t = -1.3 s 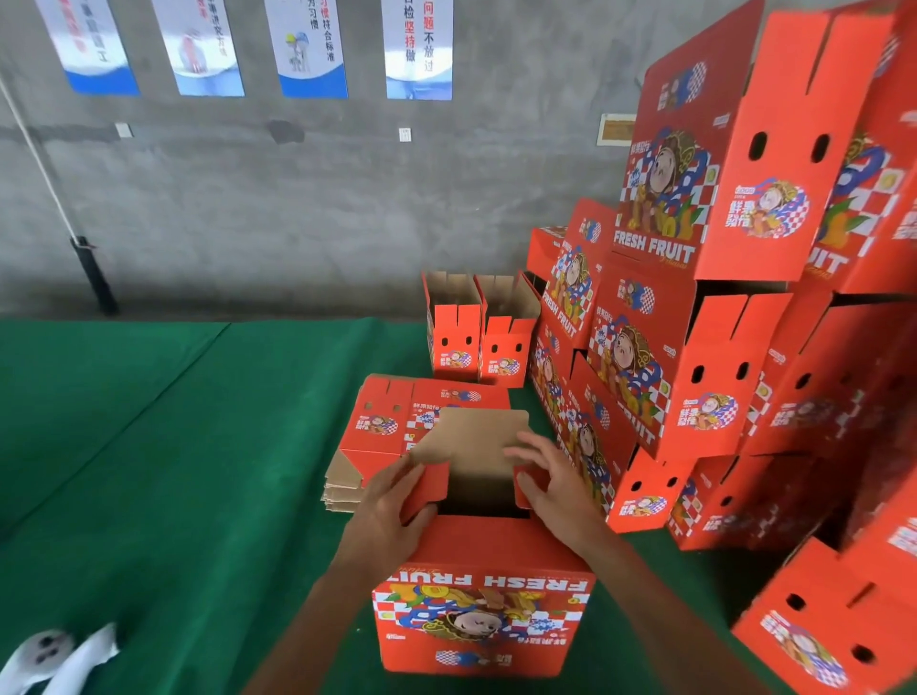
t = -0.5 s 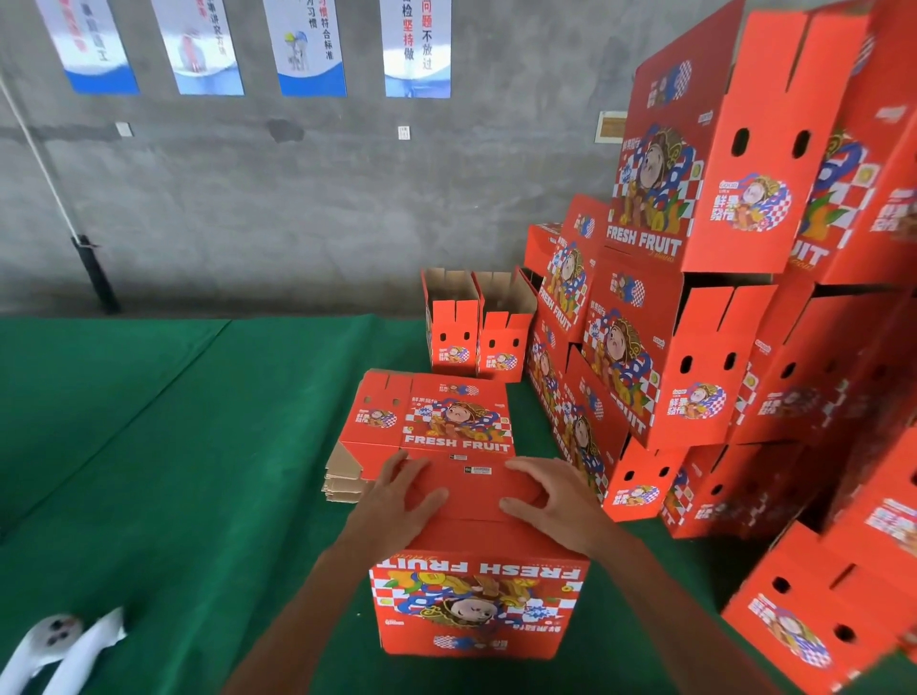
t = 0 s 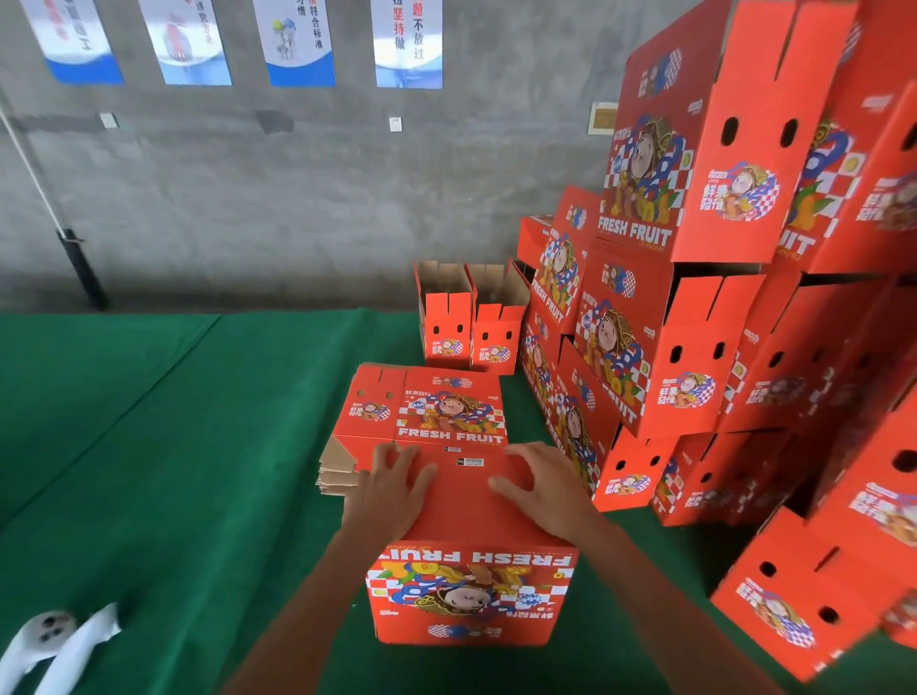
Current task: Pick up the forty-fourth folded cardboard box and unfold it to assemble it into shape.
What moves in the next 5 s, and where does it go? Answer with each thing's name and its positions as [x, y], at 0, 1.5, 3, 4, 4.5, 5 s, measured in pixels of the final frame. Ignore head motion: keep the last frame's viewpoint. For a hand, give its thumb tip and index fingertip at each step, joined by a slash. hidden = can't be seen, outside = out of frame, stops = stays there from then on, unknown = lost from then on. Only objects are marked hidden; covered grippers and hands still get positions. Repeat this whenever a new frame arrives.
red fruit cardboard box: [468, 547] [425, 458] [499, 226] [510, 238] stops
left hand: [435, 469]/[416, 448] [330, 438]/[352, 457] [489, 240]/[485, 224] [498, 261]/[492, 247] [456, 273]/[449, 266] [405, 387]/[390, 370]
right hand: [492, 474]/[505, 450] [483, 415]/[490, 399] [495, 259]/[494, 239] [508, 267]/[507, 246] [504, 278]/[517, 254] [474, 394]/[490, 373]

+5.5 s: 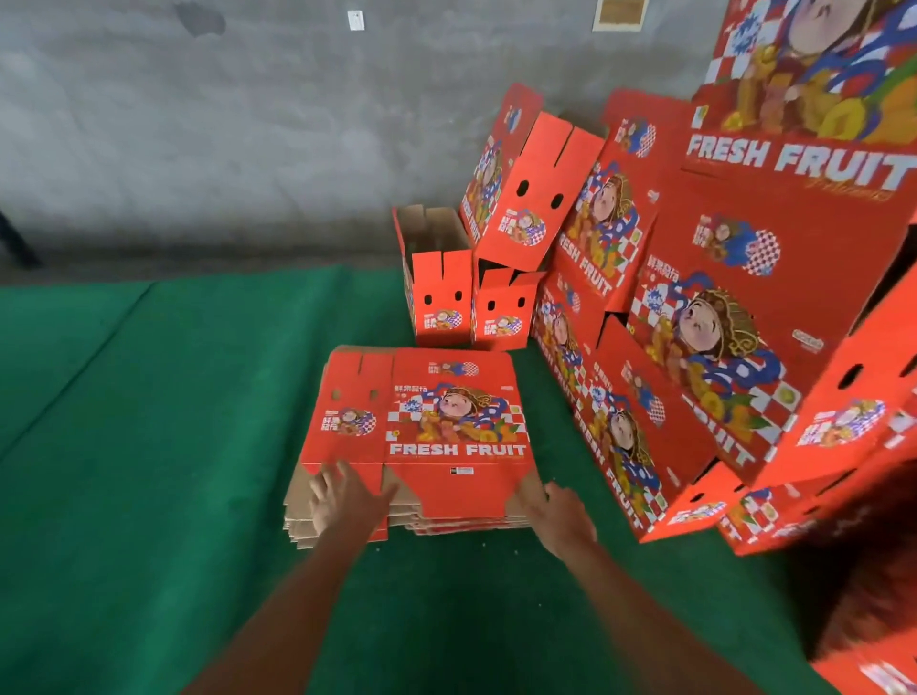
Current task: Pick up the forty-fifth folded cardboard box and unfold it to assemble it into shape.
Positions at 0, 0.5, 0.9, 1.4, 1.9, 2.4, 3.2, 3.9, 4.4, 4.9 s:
red fruit cardboard box: [418, 434] [417, 438] [429, 404] [443, 427] [482, 565] [474, 582] [486, 598] [483, 587] [481, 581] [482, 590]
left hand: [400, 477]/[334, 455] [390, 481]/[359, 483] [349, 446]/[343, 469] [239, 397]/[239, 423] [282, 519]/[277, 522] [325, 601]/[336, 603] [349, 648]/[379, 609] [403, 603]/[421, 524] [384, 593]/[224, 585] [417, 625]/[423, 575]
right hand: [520, 495]/[539, 506] [509, 507]/[538, 500] [520, 466]/[528, 453] [613, 418]/[598, 440] [663, 510]/[680, 478] [631, 567]/[655, 542] [648, 553]/[629, 536] [637, 529]/[618, 520] [580, 577]/[586, 500] [584, 586]/[603, 490]

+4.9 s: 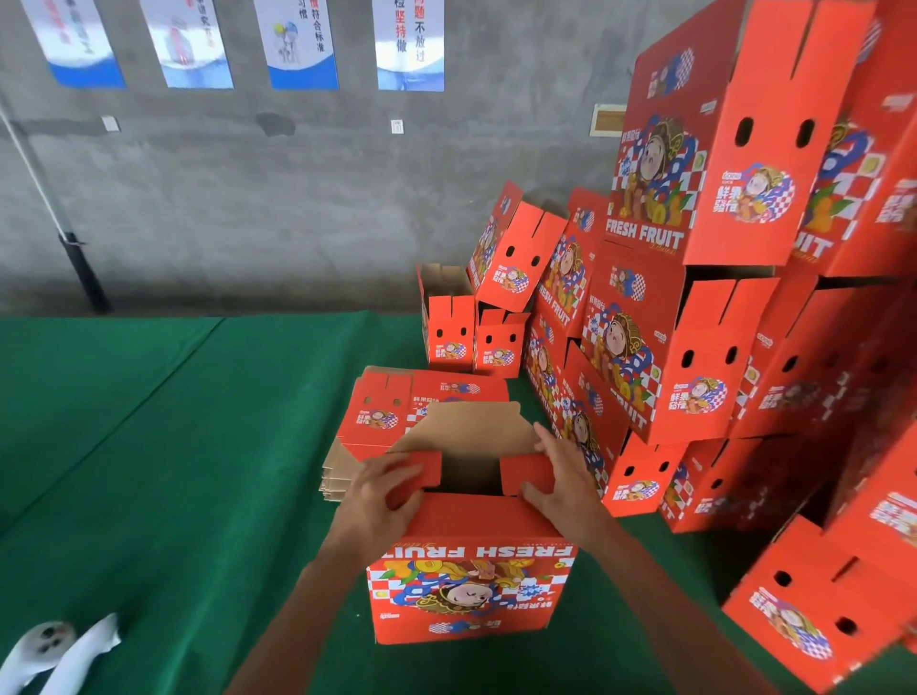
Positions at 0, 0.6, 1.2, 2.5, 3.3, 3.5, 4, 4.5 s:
red fruit cardboard box: [467, 542] [468, 545] [465, 548] [410, 402] [436, 203] [440, 203] [451, 227] [445, 236]
left hand: [415, 494]/[421, 465] [411, 472]/[418, 443] [439, 466]/[415, 448] [311, 386]/[330, 406] [428, 252]/[407, 202] [430, 247]/[412, 206] [438, 260]/[427, 223] [435, 269]/[419, 231]
right hand: [523, 484]/[538, 424] [511, 476]/[527, 471] [494, 486]/[536, 453] [439, 361]/[457, 346] [435, 249]/[426, 220] [438, 242]/[429, 218] [447, 255]/[440, 237] [445, 262]/[434, 241]

